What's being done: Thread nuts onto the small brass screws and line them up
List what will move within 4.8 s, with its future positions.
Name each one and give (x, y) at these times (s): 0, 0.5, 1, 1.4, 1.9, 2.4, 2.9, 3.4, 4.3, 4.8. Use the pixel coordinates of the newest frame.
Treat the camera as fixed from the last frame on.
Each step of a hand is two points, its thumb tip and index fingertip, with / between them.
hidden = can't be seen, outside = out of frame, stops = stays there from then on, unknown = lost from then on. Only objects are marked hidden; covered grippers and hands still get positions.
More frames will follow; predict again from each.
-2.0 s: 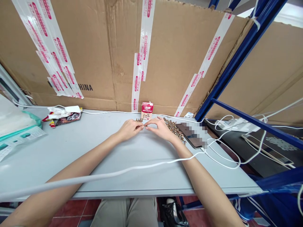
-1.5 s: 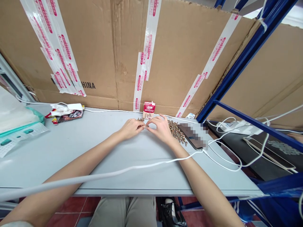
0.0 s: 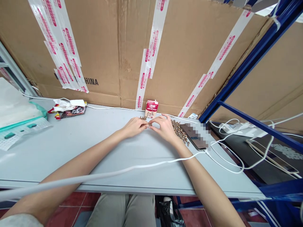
small brass screw with nut: (149, 125) (149, 127) (149, 128) (149, 126) (148, 128) (140, 119) stops
small brass screw with nut: hidden hidden hidden hidden hidden hidden hidden (168, 123) (149, 124) (148, 126)
left hand: (148, 125)/(147, 129) (148, 127)/(148, 131) (149, 127)/(147, 131) (148, 127)/(148, 131) (147, 127)/(148, 129) (135, 120)/(137, 115) (137, 121)/(137, 122) (137, 115)/(138, 115) (125, 117)/(126, 116) (132, 116)/(129, 117)
right hand: (149, 127)/(149, 124) (150, 128)/(150, 127) (149, 128)/(150, 126) (149, 128)/(150, 126) (153, 127)/(155, 126) (189, 118)/(187, 119) (203, 137)/(200, 137) (172, 123)/(167, 124) (150, 122)/(151, 123) (149, 125)/(148, 125)

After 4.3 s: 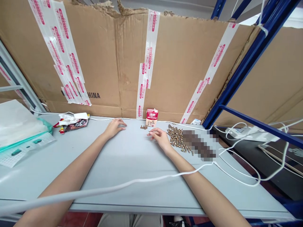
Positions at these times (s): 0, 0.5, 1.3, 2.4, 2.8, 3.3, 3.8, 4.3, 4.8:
left hand: (126, 127)/(127, 126) (132, 126)/(129, 127) (148, 132)/(146, 132) (148, 131)/(147, 130) (149, 132)/(148, 131) (150, 132)/(149, 130) (151, 134)/(150, 132) (151, 134)/(150, 135) (150, 135)/(149, 136)

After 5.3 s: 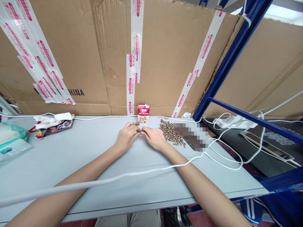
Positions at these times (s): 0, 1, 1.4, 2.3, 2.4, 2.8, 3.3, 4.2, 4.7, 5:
small brass screw with nut: (141, 132) (143, 130) (143, 131) (133, 125) stops
left hand: (142, 132)/(140, 132) (142, 130)/(142, 133) (143, 131)/(144, 133) (132, 126)/(132, 123) (125, 124)/(125, 120) (113, 121)/(113, 117) (108, 124)/(105, 121) (106, 122)/(106, 121) (108, 121)/(107, 123) (109, 121)/(107, 122)
right hand: (142, 132)/(142, 133) (144, 128)/(145, 134) (144, 128)/(145, 135) (155, 124)/(156, 129) (161, 125)/(163, 130) (197, 114)/(190, 119) (194, 127)/(188, 129) (192, 128)/(187, 129) (201, 125)/(195, 128) (199, 127)/(194, 131)

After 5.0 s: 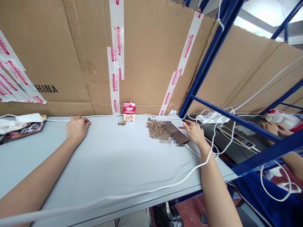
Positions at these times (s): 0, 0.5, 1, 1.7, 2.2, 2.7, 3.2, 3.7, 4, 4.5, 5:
left hand: (90, 122)/(88, 123) (91, 122)/(89, 124) (89, 123)/(89, 123) (91, 123)/(92, 124) (92, 125)/(94, 125) (103, 125)/(105, 124) (114, 128)/(114, 127) (112, 127)/(112, 125) (111, 126)/(111, 124) stops
right hand: (183, 124)/(179, 128) (175, 127)/(172, 127) (183, 124)/(179, 128) (152, 128)/(149, 127) (122, 125)/(123, 122) (116, 124)/(115, 124) (111, 128)/(115, 129) (115, 127)/(111, 128) (115, 126)/(112, 126) (112, 125)/(113, 125) (113, 124)/(113, 123)

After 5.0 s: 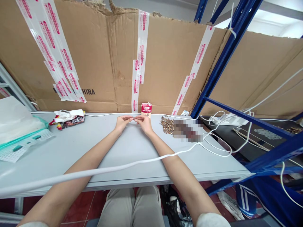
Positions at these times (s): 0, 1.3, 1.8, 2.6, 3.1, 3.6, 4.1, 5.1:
right hand: (135, 119)/(135, 118) (139, 114)/(137, 118) (139, 115)/(138, 119) (140, 114)/(138, 120) (139, 115)/(137, 119) (138, 117)/(137, 122) stops

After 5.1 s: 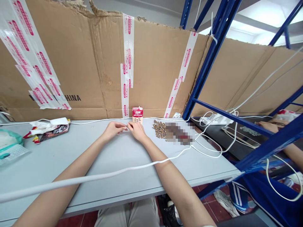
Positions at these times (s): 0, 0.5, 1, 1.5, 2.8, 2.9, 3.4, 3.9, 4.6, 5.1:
left hand: (128, 128)/(128, 127) (128, 126)/(128, 130) (128, 128)/(128, 127) (126, 126)/(128, 129) (129, 129)/(128, 129) (129, 129)/(128, 128) (131, 128)/(130, 124) (105, 125)/(99, 120) (95, 122)/(86, 124) (84, 127)/(74, 128)
right hand: (127, 124)/(128, 129) (128, 124)/(128, 128) (128, 124)/(128, 129) (127, 123)/(128, 128) (128, 125)/(128, 130) (128, 125)/(128, 130) (132, 122)/(131, 126) (172, 120)/(170, 121) (184, 121)/(177, 122) (184, 123)/(178, 127)

